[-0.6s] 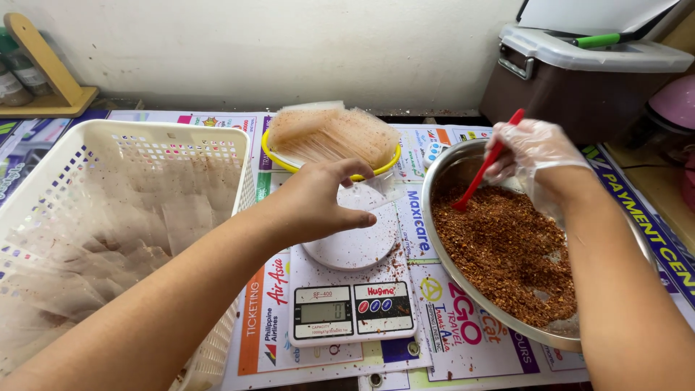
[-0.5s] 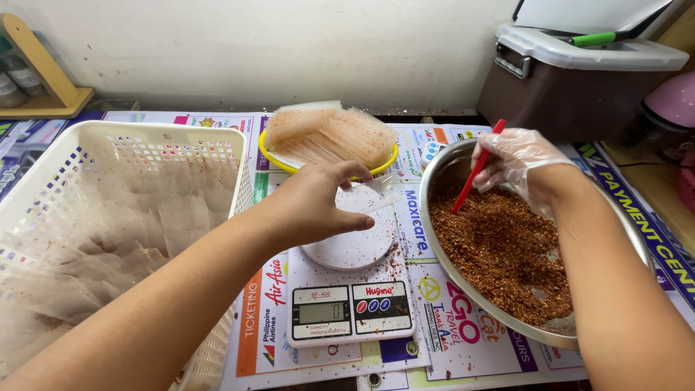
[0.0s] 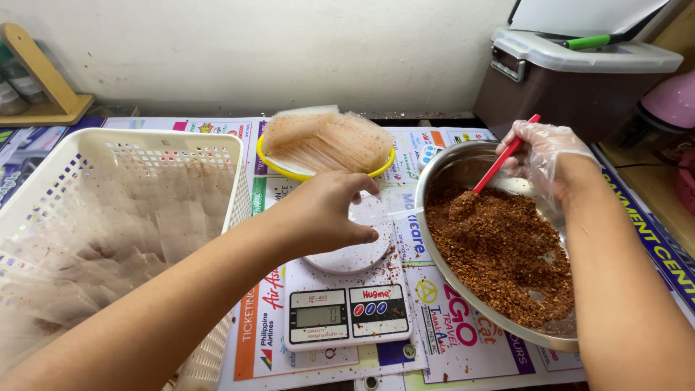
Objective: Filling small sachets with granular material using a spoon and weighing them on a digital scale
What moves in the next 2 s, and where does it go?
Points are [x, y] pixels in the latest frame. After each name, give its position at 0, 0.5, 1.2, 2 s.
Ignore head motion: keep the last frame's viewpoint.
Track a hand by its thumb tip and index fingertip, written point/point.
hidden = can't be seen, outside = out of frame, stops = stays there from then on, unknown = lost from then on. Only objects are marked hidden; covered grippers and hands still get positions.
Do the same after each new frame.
red plastic spoon: [496, 165] [523, 146] [465, 135] [484, 121]
small clear plastic sachet: [386, 213] [444, 193] [392, 189] [348, 209]
left hand: [375, 239]/[377, 196] [422, 222]/[406, 201] [389, 215]/[386, 185] [324, 227]/[325, 209]
right hand: [516, 126]/[508, 143] [552, 112]/[547, 119] [517, 90]/[490, 114] [536, 83]/[516, 100]

